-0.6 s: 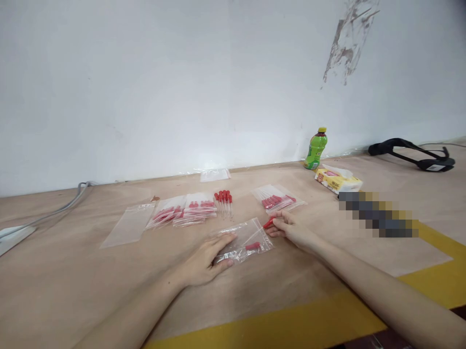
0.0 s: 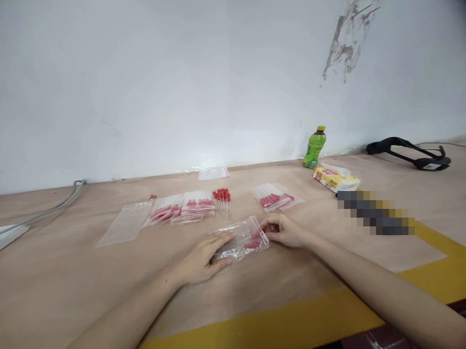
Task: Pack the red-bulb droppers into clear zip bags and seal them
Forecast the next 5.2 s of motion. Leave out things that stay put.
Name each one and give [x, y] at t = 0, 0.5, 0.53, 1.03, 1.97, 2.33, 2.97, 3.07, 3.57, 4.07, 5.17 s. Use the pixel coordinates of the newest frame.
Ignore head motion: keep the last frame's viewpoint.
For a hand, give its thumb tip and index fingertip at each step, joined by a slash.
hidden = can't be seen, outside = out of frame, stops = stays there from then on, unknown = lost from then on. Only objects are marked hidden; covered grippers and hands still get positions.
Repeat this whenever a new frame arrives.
red-bulb dropper: [248, 238] [239, 242] [239, 242] [239, 244] stops
red-bulb dropper: hidden hidden hidden [231, 201] [274, 209] [268, 218] [255, 231] [252, 234] [239, 240] stops
red-bulb dropper: hidden hidden hidden hidden hidden hidden hidden hidden hidden [232, 202] [254, 228]
right hand: [262, 235]/[259, 233] [256, 236]/[255, 234] [255, 235]/[255, 234] [228, 198]/[233, 197] [272, 207]/[279, 193] [268, 213]/[275, 204] [264, 227]/[263, 225] [262, 233]/[261, 230] [260, 226]/[262, 224] [229, 204]/[233, 194] [261, 227]/[260, 223]

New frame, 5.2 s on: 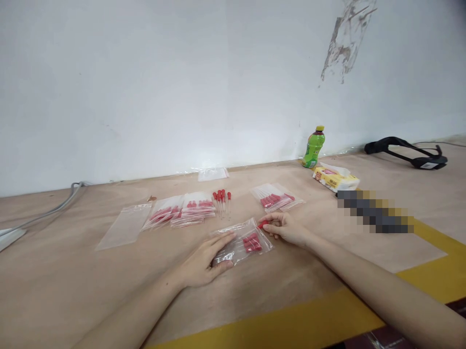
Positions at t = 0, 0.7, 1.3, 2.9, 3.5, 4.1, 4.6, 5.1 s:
red-bulb dropper: [254, 229] [250, 233] [241, 235] [239, 238] stops
red-bulb dropper: [230, 203] [230, 203] [230, 203] hidden [265, 211] [255, 223] [249, 227] [245, 230]
right hand: [262, 228]/[260, 224] [259, 230]/[257, 224] [252, 225]/[256, 224] [232, 205]/[233, 195] [265, 206]/[276, 198] [265, 217]/[269, 213] [256, 222]/[262, 223] [253, 228]/[251, 225]

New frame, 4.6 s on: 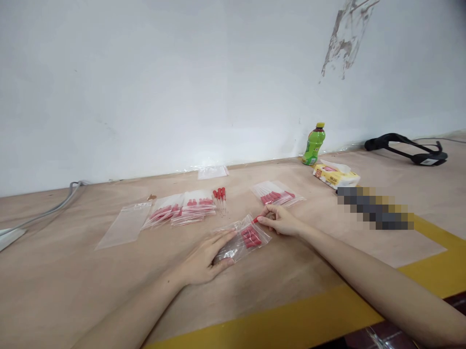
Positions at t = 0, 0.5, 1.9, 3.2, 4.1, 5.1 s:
clear zip bag: [241, 240] [239, 241] [239, 240] [242, 239] [242, 239] [262, 206]
red-bulb dropper: [249, 225] [245, 228] [240, 229] [238, 230] [237, 230] hidden
right hand: [257, 219]/[262, 220] [254, 225]/[251, 222] [249, 223]/[248, 221] [253, 221]/[258, 219] [254, 223]/[257, 223] unknown

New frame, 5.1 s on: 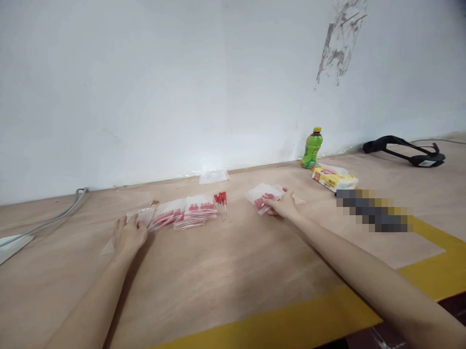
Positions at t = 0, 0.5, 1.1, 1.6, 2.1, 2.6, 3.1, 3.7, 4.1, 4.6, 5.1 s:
clear zip bag: [263, 209] [270, 197] stops
clear zip bag: [128, 230] [127, 230] [228, 240] [231, 242] [235, 242] [236, 241] [237, 240] [241, 242] stops
red-bulb dropper: hidden hidden hidden [229, 201] [270, 213] [268, 216] [256, 234] [245, 245] stops
red-bulb dropper: hidden hidden hidden hidden [250, 214] [250, 214] [250, 214] [250, 214] [251, 214] [277, 207] [268, 225]

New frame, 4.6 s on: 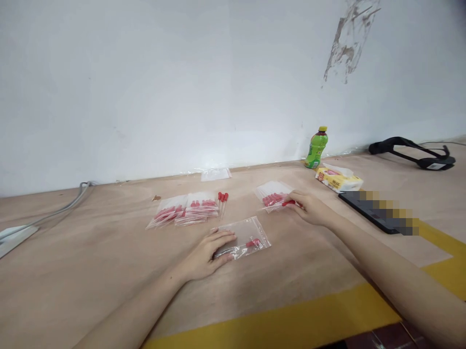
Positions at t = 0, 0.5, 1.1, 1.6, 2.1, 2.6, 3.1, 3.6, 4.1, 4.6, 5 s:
red-bulb dropper: [279, 207] [269, 224] [251, 234] [243, 238] [243, 242] stops
red-bulb dropper: hidden hidden hidden hidden hidden [223, 208] [280, 206] [259, 231] [241, 238] stops
red-bulb dropper: hidden hidden hidden hidden hidden hidden [223, 206] [223, 206] [223, 206] [221, 207] [233, 194]
right hand: [289, 205]/[284, 206] [279, 222]/[275, 223] [260, 228]/[264, 226] [252, 231]/[255, 234] [256, 209]/[256, 209] [223, 196]/[225, 198] [286, 192]/[291, 190] [267, 232]/[268, 228] [261, 227]/[261, 230] [227, 199]/[229, 199] [244, 185]/[243, 185]

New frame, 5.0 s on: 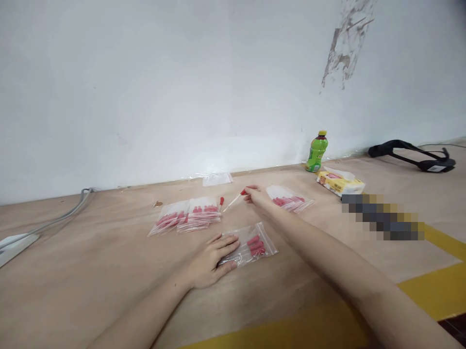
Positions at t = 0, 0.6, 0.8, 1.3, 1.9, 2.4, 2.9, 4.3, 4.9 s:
red-bulb dropper: [236, 199] [279, 214] [274, 219] [265, 227] [248, 239] [243, 240] [242, 241] hidden [242, 242]
red-bulb dropper: [221, 207] [221, 207] [221, 207] [221, 207] [221, 207] [221, 207] hidden [265, 225] [254, 232]
right hand: [246, 189]/[245, 189] [289, 202]/[294, 202] [282, 208]/[286, 207] [274, 219]/[278, 217] [261, 233]/[260, 232] [258, 210]/[254, 209] unknown

